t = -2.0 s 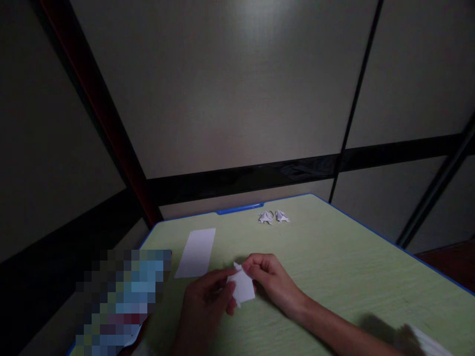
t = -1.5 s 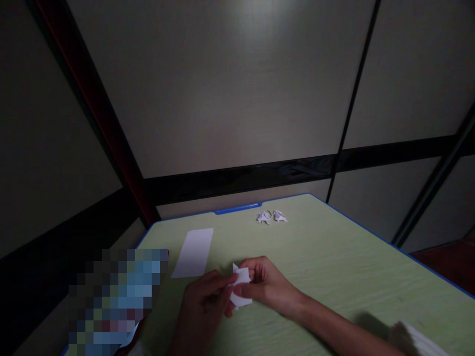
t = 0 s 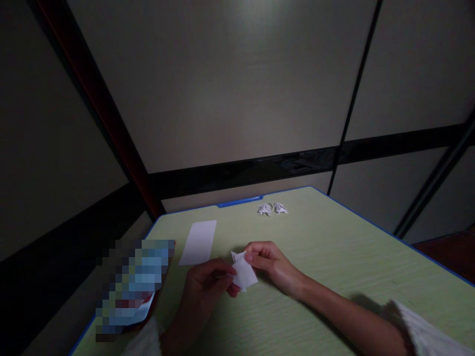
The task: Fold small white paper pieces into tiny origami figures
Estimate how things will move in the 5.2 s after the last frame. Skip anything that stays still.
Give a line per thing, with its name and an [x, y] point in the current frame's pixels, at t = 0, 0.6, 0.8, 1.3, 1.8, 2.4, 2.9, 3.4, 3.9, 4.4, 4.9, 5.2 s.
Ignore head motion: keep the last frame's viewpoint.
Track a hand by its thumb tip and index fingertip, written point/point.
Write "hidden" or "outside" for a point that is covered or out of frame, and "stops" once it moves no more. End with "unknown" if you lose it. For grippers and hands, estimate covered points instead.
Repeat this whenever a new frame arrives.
left hand: [234, 276]/[235, 275] [237, 272]/[239, 272] [238, 272]/[241, 273] [236, 273]/[239, 274] [238, 273]/[235, 270] [239, 274]/[232, 263] [245, 272]/[241, 293] [246, 275]/[242, 295] stops
right hand: [245, 255]/[247, 265] [236, 279]/[237, 273] [238, 276]/[237, 274] [238, 278]/[239, 274] [237, 279]/[241, 275] [237, 273]/[242, 275] [240, 264]/[245, 264] [244, 259]/[246, 266] [243, 259]/[246, 264] [239, 274]/[245, 273] [245, 252]/[248, 272] [240, 274]/[247, 268]

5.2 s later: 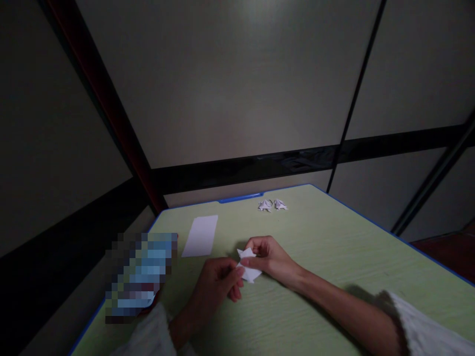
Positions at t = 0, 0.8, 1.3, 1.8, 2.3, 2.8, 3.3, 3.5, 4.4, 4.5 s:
folded white origami figure: [249, 265] [250, 267] [245, 275] [248, 268] [247, 267] [248, 260] [245, 255] [246, 257] [250, 268] [250, 267]
left hand: [247, 266]/[244, 285] [246, 269]/[244, 283] [242, 266]/[240, 281] [243, 263]/[241, 278] [240, 262]/[234, 277] [240, 255]/[240, 270] [237, 258]/[235, 277] [239, 259]/[238, 278] [245, 270]/[240, 289] [244, 268]/[241, 286]
right hand: [241, 264]/[248, 260] [243, 253]/[248, 261] [238, 259]/[247, 266] [242, 252]/[250, 261] [243, 250]/[250, 259] [247, 243]/[252, 253] [240, 264]/[240, 263] [241, 267]/[240, 268] [242, 250]/[246, 263] [243, 248]/[247, 260]

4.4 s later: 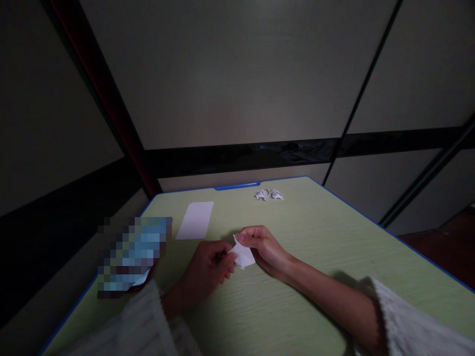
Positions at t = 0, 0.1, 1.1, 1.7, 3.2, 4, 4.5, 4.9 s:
folded white origami figure: [243, 252] [243, 251] [229, 244] [233, 242] [231, 248] [231, 251] [234, 256] [233, 254]
left hand: [238, 254]/[232, 270] [237, 251]/[233, 268] [229, 238]/[226, 250] [230, 236]/[232, 241] [226, 236]/[228, 249] [228, 240]/[227, 255] [232, 246]/[230, 259] [238, 246]/[232, 253]
right hand: [237, 235]/[240, 248] [237, 233]/[240, 245] [230, 245]/[239, 241] [230, 246]/[240, 237] [235, 243]/[235, 253] [235, 253]/[235, 248] [235, 251]/[236, 263] [234, 250]/[234, 259]

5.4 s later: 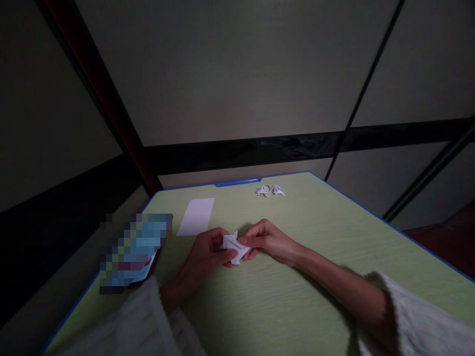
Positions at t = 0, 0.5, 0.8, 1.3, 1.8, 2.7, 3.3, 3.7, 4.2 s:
folded white origami figure: [235, 247] [233, 248] [233, 247] [234, 253] [230, 247] [228, 244] [226, 243] [228, 239] [228, 237]
left hand: [242, 253]/[234, 245] [241, 253]/[233, 245] [240, 252]/[233, 244] [235, 238]/[233, 249] [230, 233]/[228, 247] [225, 232]/[224, 247] [225, 229]/[222, 245] [230, 234]/[228, 240] [232, 240]/[230, 235]
right hand: [237, 242]/[238, 252] [236, 245]/[238, 253] [235, 246]/[236, 251] [233, 250]/[238, 255] [229, 243]/[235, 252] [236, 244]/[236, 247] [227, 248]/[232, 249] [230, 242]/[233, 247] [231, 240]/[233, 246]

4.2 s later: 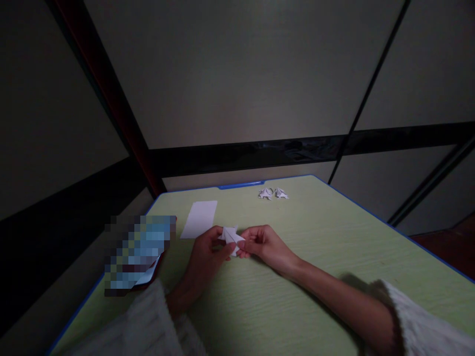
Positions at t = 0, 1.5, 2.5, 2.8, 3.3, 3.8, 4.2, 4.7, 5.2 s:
folded white origami figure: [232, 240] [241, 245] [244, 248] [244, 241] [243, 242] [244, 239] [241, 238] [241, 234] [234, 241]
left hand: [236, 244]/[234, 239] [240, 243]/[236, 250] [245, 257]/[243, 268] [243, 249]/[243, 257] [243, 249]/[240, 262] [243, 249]/[240, 262] [241, 243]/[238, 258] [231, 236]/[229, 246] [226, 231]/[227, 241]
right hand: [236, 244]/[237, 249] [239, 241]/[243, 236] [241, 238]/[250, 247] [245, 232]/[248, 241] [243, 232]/[250, 242] [244, 230]/[248, 240] [242, 230]/[248, 239] [243, 232]/[248, 234] [240, 242]/[243, 246]

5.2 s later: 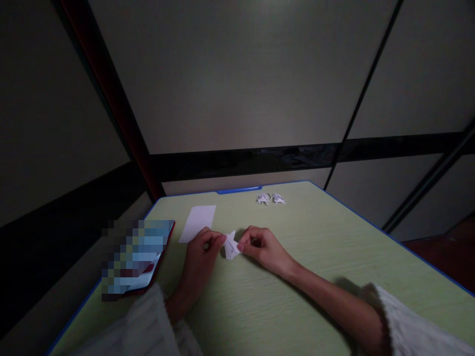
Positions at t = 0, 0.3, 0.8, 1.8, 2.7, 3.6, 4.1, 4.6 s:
folded white origami figure: [232, 245] [234, 240] [237, 239] [275, 207] [290, 198] stops
rectangular white paper sheet: [198, 223] [198, 223] [198, 223] [198, 223] [198, 223] [198, 223] [197, 223] [209, 227]
left hand: [225, 235]/[225, 245] [224, 235]/[225, 240] [226, 236]/[225, 242] [227, 237]/[227, 242] [230, 240]/[229, 246] [232, 244]/[232, 249] [206, 241]/[209, 228] [217, 246]/[215, 234]
right hand: [238, 246]/[241, 250] [243, 240]/[245, 244] [245, 239]/[249, 243] [283, 207]/[283, 212] [297, 198]/[297, 201] [292, 194]/[294, 202] [244, 223]/[246, 220] [235, 232]/[237, 226]

